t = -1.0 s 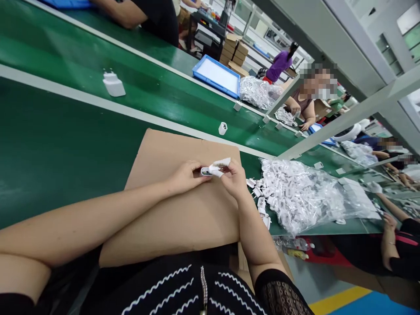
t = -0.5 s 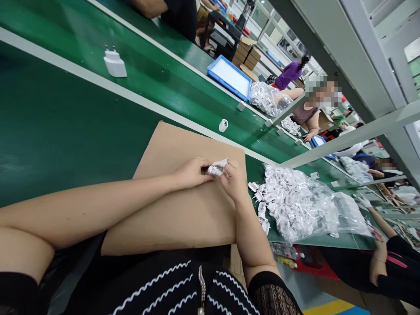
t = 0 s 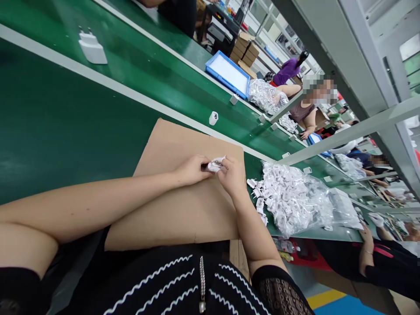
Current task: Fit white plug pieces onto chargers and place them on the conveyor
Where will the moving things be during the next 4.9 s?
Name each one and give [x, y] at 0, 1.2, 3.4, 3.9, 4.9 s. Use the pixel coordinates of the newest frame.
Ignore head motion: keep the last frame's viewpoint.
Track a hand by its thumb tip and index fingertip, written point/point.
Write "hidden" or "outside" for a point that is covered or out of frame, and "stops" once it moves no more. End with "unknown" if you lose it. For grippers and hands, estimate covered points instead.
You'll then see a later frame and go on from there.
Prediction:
white charger body: [211, 167] [182, 91] [123, 63] stops
white charger body: [213, 118] [213, 118] hidden [231, 176] [219, 170]
white two-pin plug piece: [214, 164] [183, 86] [120, 54] stops
white two-pin plug piece: hidden [254, 166] [251, 163] [252, 172] [221, 168]
left hand: [215, 173]/[211, 172] [180, 96]/[173, 97] unknown
right hand: [219, 170]/[213, 168] [240, 171]/[237, 161] [232, 161]/[231, 159] [230, 166]/[229, 161] [221, 171]/[213, 171]

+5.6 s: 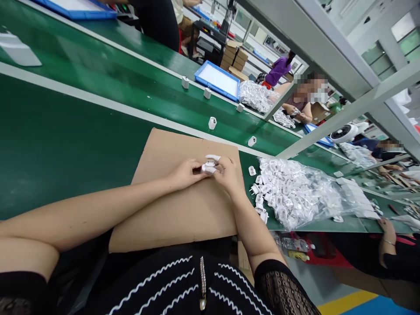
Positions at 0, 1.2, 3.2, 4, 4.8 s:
white charger body: [207, 169] [215, 173] [54, 63] stops
white charger body: [213, 123] [213, 123] hidden [207, 164] [200, 163]
white two-pin plug piece: [209, 164] [217, 169] [46, 54] stops
white two-pin plug piece: hidden hidden [231, 156] [213, 165] [205, 163]
left hand: [211, 174]/[208, 173] [207, 177]/[208, 164] unknown
right hand: [215, 172]/[207, 159] [208, 169]/[210, 166] [225, 157]/[224, 159] [216, 169]/[210, 163] [215, 169]/[207, 171]

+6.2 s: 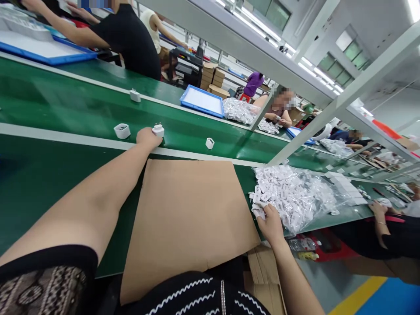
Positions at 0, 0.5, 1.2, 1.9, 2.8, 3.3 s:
white charger body: [158, 132] [139, 136] stops
white charger body: [122, 131] [154, 157] [195, 191] [195, 190] [190, 191] [189, 189]
white two-pin plug piece: [158, 128] [137, 130] stops
white two-pin plug piece: hidden [248, 189] [210, 183] [204, 184] [198, 187] [191, 185]
white two-pin plug piece: hidden [245, 194] [217, 211] stops
right hand: [262, 215]/[257, 209] [247, 195]/[246, 191] [210, 183]/[211, 172] [204, 184]/[208, 180] [200, 189]/[198, 183] [207, 184]/[201, 190]

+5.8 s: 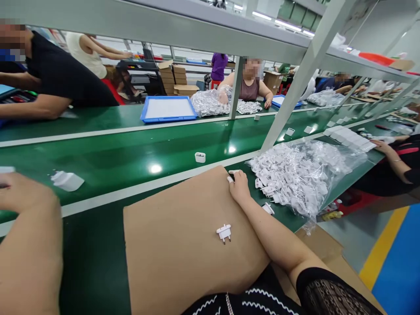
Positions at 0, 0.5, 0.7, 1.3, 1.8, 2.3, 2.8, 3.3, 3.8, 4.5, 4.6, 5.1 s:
white charger body: hidden [203, 167] [205, 172] [212, 193] [213, 225] [202, 226] [195, 230] [190, 233] [189, 243] [194, 259] [178, 245] [142, 178]
white charger body: [200, 157] [194, 157] [195, 161] [197, 177] [191, 193] stops
white two-pin plug piece: [224, 232] [224, 232] [224, 232] [224, 232] [224, 232] [224, 232] [224, 232] [224, 232] [224, 232] [224, 232] [223, 231] [212, 206]
white two-pin plug piece: [231, 177] [232, 182] [227, 189] [239, 204] [229, 205] [200, 231] [192, 236] [186, 237] [187, 242] [193, 252] [175, 239] [139, 173]
right hand: [232, 177]/[229, 173] [224, 179]/[222, 175] [215, 189]/[214, 183] [226, 205]/[223, 191] [225, 193]/[218, 190] [215, 205]/[204, 205] [217, 208]/[212, 212] [217, 208]/[212, 213] [217, 207]/[209, 211] [213, 215]/[207, 197] [220, 234]/[210, 208] [214, 211]/[205, 200]

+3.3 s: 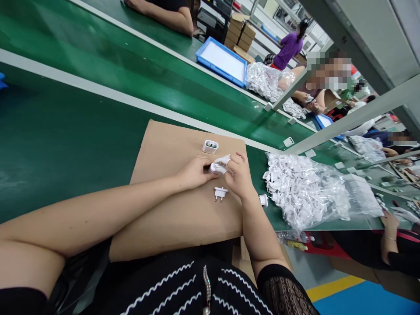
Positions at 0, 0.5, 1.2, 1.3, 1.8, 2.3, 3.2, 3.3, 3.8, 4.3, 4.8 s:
white charger body: [216, 167] [221, 172] [238, 182] [228, 160] [190, 100] [104, 76] stops
white charger body: [210, 147] [210, 147] [210, 147] [210, 147] [210, 147] [217, 158] [211, 167] [210, 167] [210, 166] [226, 175] [193, 92]
white two-pin plug piece: [220, 193] [220, 193] [220, 193] [220, 193] [224, 168] [232, 161] [215, 165] [215, 165] [213, 163] [227, 169] [195, 84]
white two-pin plug piece: [219, 164] [222, 168] [237, 175] [226, 154] [190, 94] [78, 39] stops
left hand: [221, 174]/[218, 172] [218, 173]/[221, 165] [213, 169]/[216, 163] [204, 154]/[206, 146] [186, 103]/[180, 93] [221, 163]/[217, 160] [216, 171]/[216, 167] [215, 171]/[216, 167] [215, 171]/[219, 162] [214, 171]/[213, 166] [186, 105]/[181, 100]
right hand: [227, 172]/[221, 172] [228, 171]/[220, 170] [222, 174]/[225, 157] [220, 192]/[223, 167] [226, 171]/[222, 159] [225, 163]/[228, 153] [224, 166]/[214, 164] [224, 166]/[216, 166] [225, 166]/[216, 167] [224, 169]/[218, 157] [263, 199]/[265, 189]

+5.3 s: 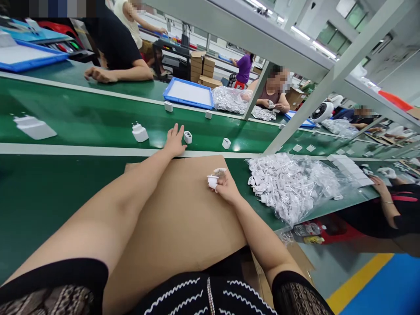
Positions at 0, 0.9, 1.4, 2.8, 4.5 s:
white charger body: [188, 137] [196, 184] [190, 196] [170, 201] [188, 189]
white two-pin plug piece: [213, 181] [214, 179] [208, 184] [195, 188] [196, 178]
left hand: [188, 147]/[183, 129] [199, 185]/[195, 179] [203, 199]/[197, 179] [200, 196]/[200, 189] [195, 183]/[196, 178]
right hand: [209, 185]/[213, 172] [216, 181]/[215, 174] [211, 184]/[209, 177] [205, 185]/[200, 182] [210, 189]/[210, 176]

